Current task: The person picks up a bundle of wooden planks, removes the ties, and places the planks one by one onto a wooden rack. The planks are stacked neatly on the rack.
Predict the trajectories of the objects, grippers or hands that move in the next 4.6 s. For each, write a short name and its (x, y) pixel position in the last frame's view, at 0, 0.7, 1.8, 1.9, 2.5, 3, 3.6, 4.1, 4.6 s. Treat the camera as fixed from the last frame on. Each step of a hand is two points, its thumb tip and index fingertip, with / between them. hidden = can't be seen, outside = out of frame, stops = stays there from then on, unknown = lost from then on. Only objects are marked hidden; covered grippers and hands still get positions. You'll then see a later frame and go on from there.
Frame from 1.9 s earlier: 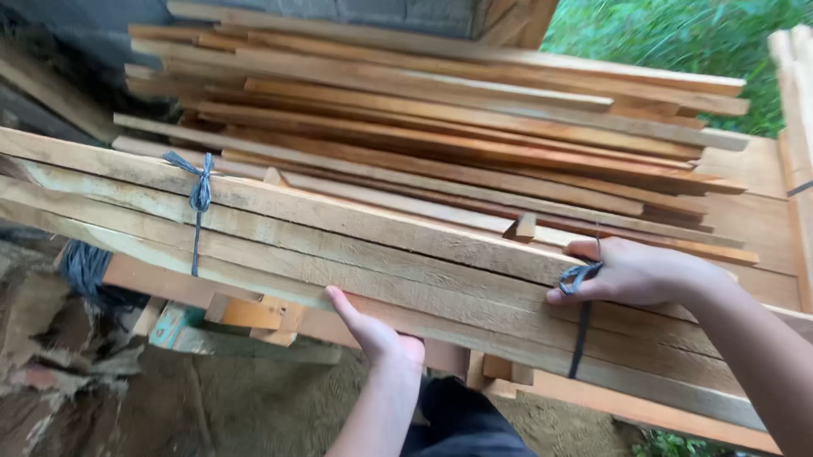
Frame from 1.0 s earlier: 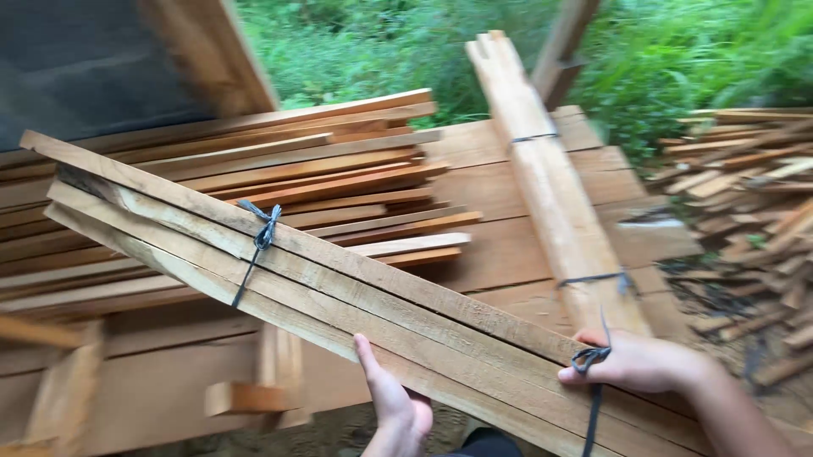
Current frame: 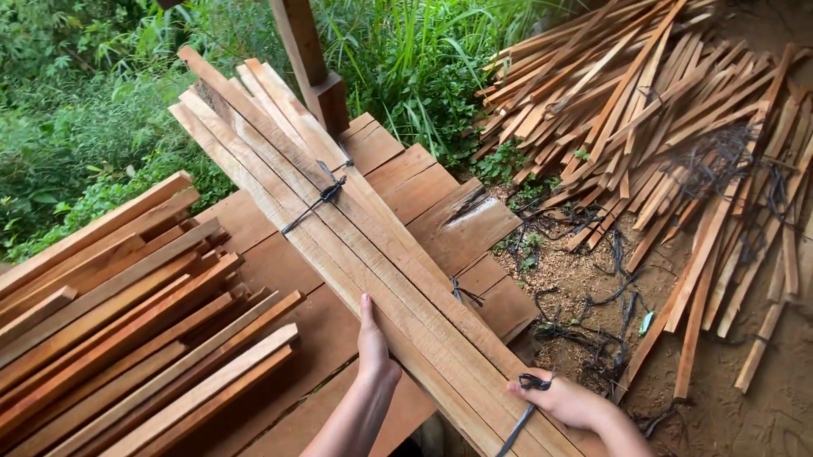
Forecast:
tied bundle of wooden planks: (413, 311) (399, 275) (403, 274) (404, 276) (402, 272) (405, 273) (405, 261) (403, 257) (406, 244)
left hand: (364, 300)/(384, 303) (350, 235)/(365, 250) (373, 256)/(379, 262) (373, 256)/(381, 261) (373, 247)/(379, 254) (381, 255)/(381, 267) (432, 323)/(427, 324) (429, 325)/(426, 322) (443, 311)/(429, 321)
right hand: (514, 385)/(524, 391) (474, 305)/(476, 312) (470, 300)/(478, 310) (472, 300)/(479, 309) (470, 290)/(477, 300) (470, 294)/(478, 303) (483, 310)/(489, 317) (486, 299)/(493, 318) (494, 311)/(495, 311)

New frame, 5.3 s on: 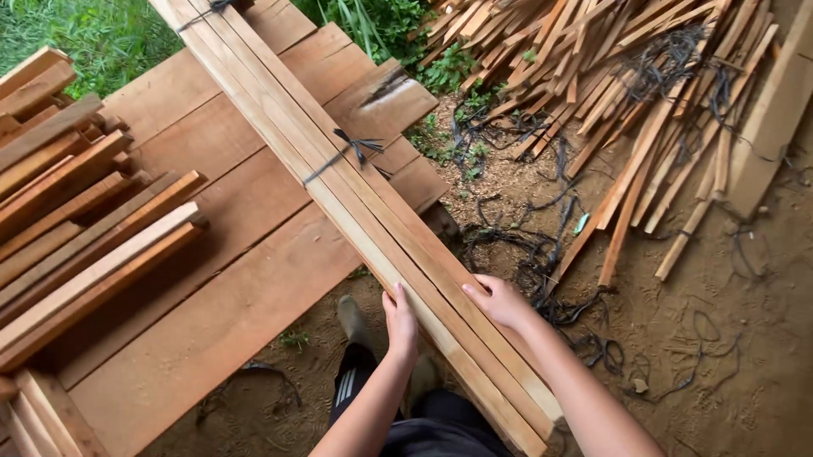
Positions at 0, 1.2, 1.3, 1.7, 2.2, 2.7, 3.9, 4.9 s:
tied bundle of wooden planks: (290, 108) outside stops
long light orange wooden plank: (76, 314) (76, 314) (76, 314) (76, 314) (76, 314) (76, 314) (74, 384) outside
left hand: (399, 281)/(387, 293) (367, 309)/(329, 283) (336, 311)/(298, 284) (161, 344)/(113, 327) (66, 352)/(10, 348) outside outside outside
right hand: (469, 289)/(472, 280) (412, 296)/(427, 264) (377, 294)/(389, 264) (213, 306)/(220, 274) (131, 299)/(130, 270) outside (33, 396)/(11, 381) outside

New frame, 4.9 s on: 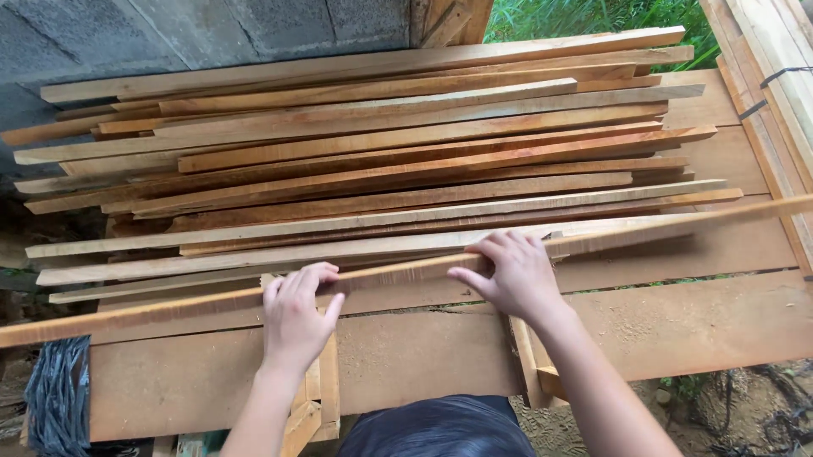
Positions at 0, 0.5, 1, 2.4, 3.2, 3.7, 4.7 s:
long light orange wooden plank: (413, 268) (415, 306) (409, 309) (416, 377) (423, 376) (422, 378) (417, 375)
left hand: (343, 296)/(338, 280) (391, 322)/(385, 300) (385, 325)/(382, 305) (392, 388)/(378, 369) (390, 390)/(379, 365) (391, 391)/(382, 367) (385, 394)/(380, 373)
right hand: (453, 272)/(470, 252) (431, 318)/(440, 296) (439, 321)/(441, 295) (444, 384)/(467, 369) (446, 388)/(469, 377) (448, 390)/(471, 376) (443, 383)/(460, 364)

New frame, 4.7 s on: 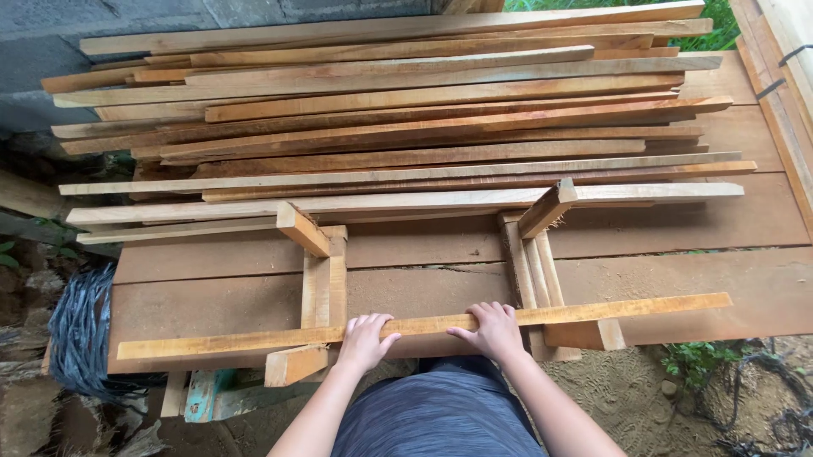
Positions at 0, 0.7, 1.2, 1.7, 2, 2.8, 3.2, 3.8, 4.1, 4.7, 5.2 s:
long reddish-brown wooden plank: (445, 127) (445, 127) (445, 127) (445, 127) (445, 127) (438, 131) (439, 123) (445, 263) (435, 249) (432, 286) (436, 300)
left hand: (395, 337)/(391, 320) (393, 340)/(393, 324) (412, 338)/(394, 317) (401, 327)/(399, 331) (403, 313)/(393, 317) (360, 160)/(359, 148) (390, 153)/(371, 141) (386, 291)/(371, 282) (379, 274)/(369, 259) (390, 313)/(381, 293) (399, 333)/(401, 327)
right hand: (451, 330)/(468, 315) (444, 334)/(462, 323) (441, 332)/(461, 306) (439, 332)/(463, 335) (431, 312)/(448, 323) (473, 154)/(478, 138) (494, 164)/(504, 138) (453, 284)/(459, 264) (445, 266)/(448, 248) (431, 295)/(441, 284) (430, 311)/(449, 304)

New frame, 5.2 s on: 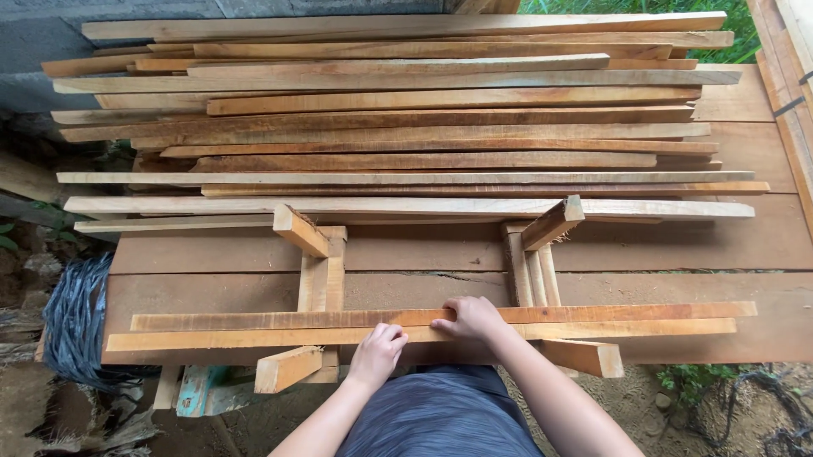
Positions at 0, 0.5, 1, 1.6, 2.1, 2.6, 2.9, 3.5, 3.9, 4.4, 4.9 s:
left hand: (400, 344)/(403, 338) (401, 346)/(404, 341) (402, 345)/(403, 341) (404, 343)/(403, 342) (404, 344)/(403, 344) (405, 342)/(404, 341) (403, 343)/(403, 343) (404, 341)/(404, 339) (405, 341)/(405, 339) (408, 341)/(403, 322) (415, 274)/(409, 277)
right hand: (433, 324)/(454, 317) (430, 319)/(444, 307) (422, 324)/(440, 312) (420, 326)/(441, 318) (411, 316)/(429, 307) (416, 324)/(435, 316) (412, 328)/(435, 318) (412, 327)/(433, 316) (413, 329)/(432, 314) (415, 332)/(433, 319) (420, 268)/(422, 267)

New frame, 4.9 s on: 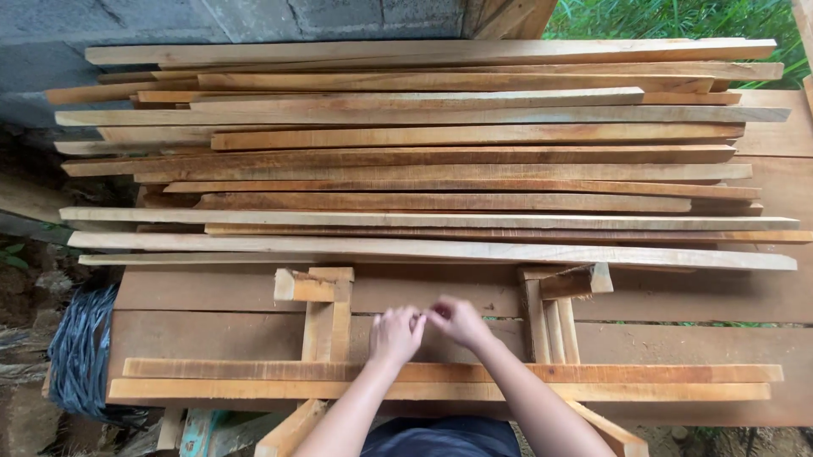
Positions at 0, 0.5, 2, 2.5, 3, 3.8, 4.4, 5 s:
shorter brown wooden plank: (442, 201) (442, 201) (446, 310) (431, 305) (442, 312) (439, 343) stops
left hand: (422, 319)/(416, 320) (402, 216)/(388, 196) (388, 335)/(388, 300) (386, 318)/(386, 297) (431, 382)/(428, 359) (411, 386)/(417, 366) stops
right hand: (429, 314)/(431, 311) (450, 235)/(473, 194) (489, 319)/(488, 301) (460, 317)/(460, 295) (440, 319)/(452, 302) (435, 346)/(448, 329) (433, 340)/(443, 331) (429, 349)/(446, 337)

